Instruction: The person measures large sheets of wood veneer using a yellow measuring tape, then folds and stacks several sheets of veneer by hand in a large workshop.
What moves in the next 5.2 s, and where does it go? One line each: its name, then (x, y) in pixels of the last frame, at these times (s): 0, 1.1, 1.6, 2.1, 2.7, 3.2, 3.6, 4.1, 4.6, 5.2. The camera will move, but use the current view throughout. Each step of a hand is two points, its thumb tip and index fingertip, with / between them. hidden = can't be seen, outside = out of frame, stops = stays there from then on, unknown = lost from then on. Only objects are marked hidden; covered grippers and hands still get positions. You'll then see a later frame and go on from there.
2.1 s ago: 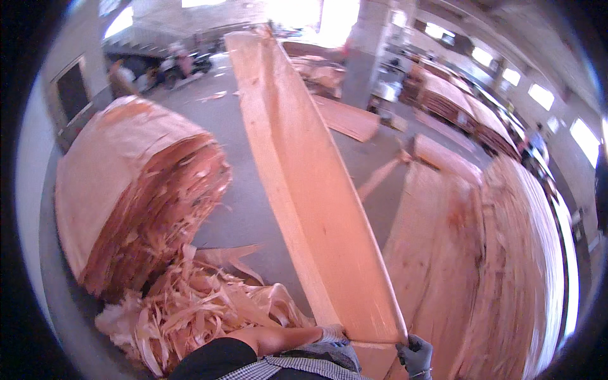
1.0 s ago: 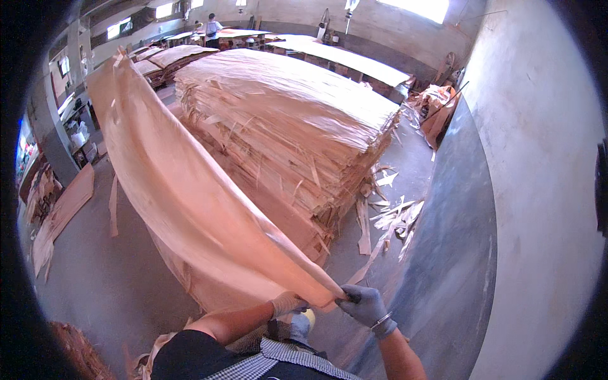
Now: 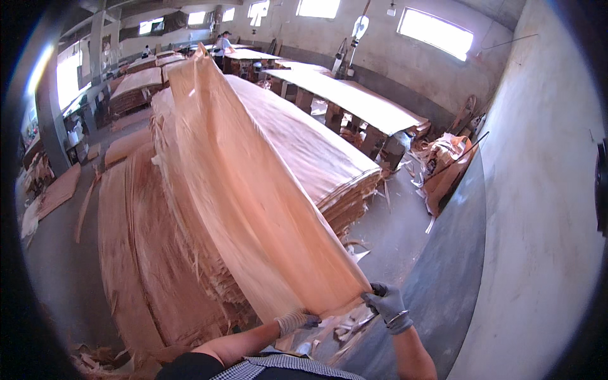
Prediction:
long reddish wood veneer sheet: (252, 190) (385, 149) (400, 133) (406, 122) (410, 110) (405, 100) (398, 101) (393, 101) (393, 103) (398, 99)
left hand: (318, 319)/(320, 319) (418, 219)/(417, 221) (428, 184)/(427, 188) (433, 163)/(432, 164) (429, 139)/(428, 141) (420, 126)/(420, 127) (410, 124)/(409, 125) (404, 126)/(404, 128) (404, 126)/(404, 127) (403, 115)/(403, 115)
right hand: (364, 294)/(364, 290) (445, 194)/(444, 193) (446, 164)/(446, 164) (445, 145)/(445, 145) (438, 126)/(437, 126) (428, 113)/(428, 113) (418, 112)/(418, 113) (411, 116)/(411, 117) (414, 128)/(413, 128) (417, 128)/(416, 128)

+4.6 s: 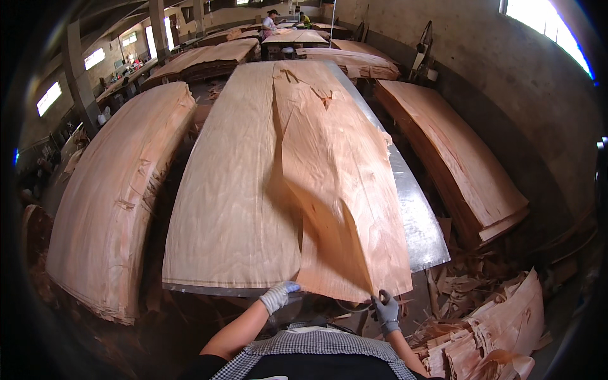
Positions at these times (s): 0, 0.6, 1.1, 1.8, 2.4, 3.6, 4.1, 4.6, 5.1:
long reddish wood veneer sheet: (337, 176) (338, 170) (348, 170) (347, 173) (343, 178) (365, 181) (360, 179) (342, 177) (343, 173)
long thin yellow stick: hidden (368, 290) (411, 297) (443, 298) (450, 296) (398, 181) (389, 188) (389, 188) hidden
left hand: (297, 285)/(298, 286) (293, 254)/(297, 254) (294, 245)/(296, 243) (287, 277)/(287, 276) (289, 288)/(290, 287) (353, 277)/(347, 265) (387, 280)/(385, 275) (374, 250)/(374, 255) (362, 284)/(372, 287)
right hand: (373, 296)/(380, 290) (370, 307)/(377, 301) (414, 333)/(419, 333) (450, 372)/(451, 371) (455, 357)/(457, 359) (418, 275)/(420, 277) (425, 256)/(430, 257) (409, 296)/(412, 287) (414, 256)/(413, 260)

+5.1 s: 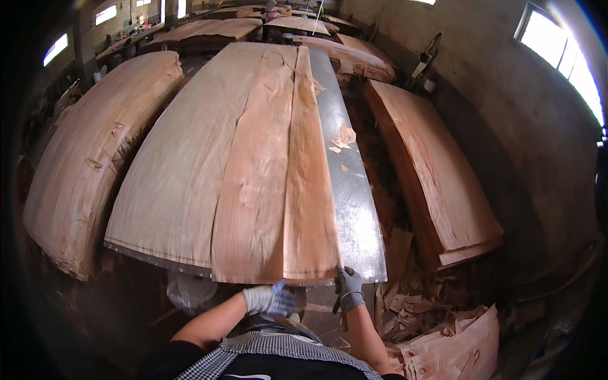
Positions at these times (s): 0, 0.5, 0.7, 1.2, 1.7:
long reddish wood veneer sheet: (275, 161) (282, 155) (286, 154) (293, 152) (295, 158)
long thin yellow stick: hidden hidden hidden (352, 273) (346, 165)
left hand: (278, 283)/(288, 290) (248, 272)/(253, 265) (248, 260)/(251, 259) (251, 257)/(253, 258) (244, 261)/(247, 263)
right hand: (338, 269)/(337, 273) (336, 262)/(337, 269) (339, 260)/(339, 267) (351, 276)/(351, 277) (358, 266)/(361, 266)

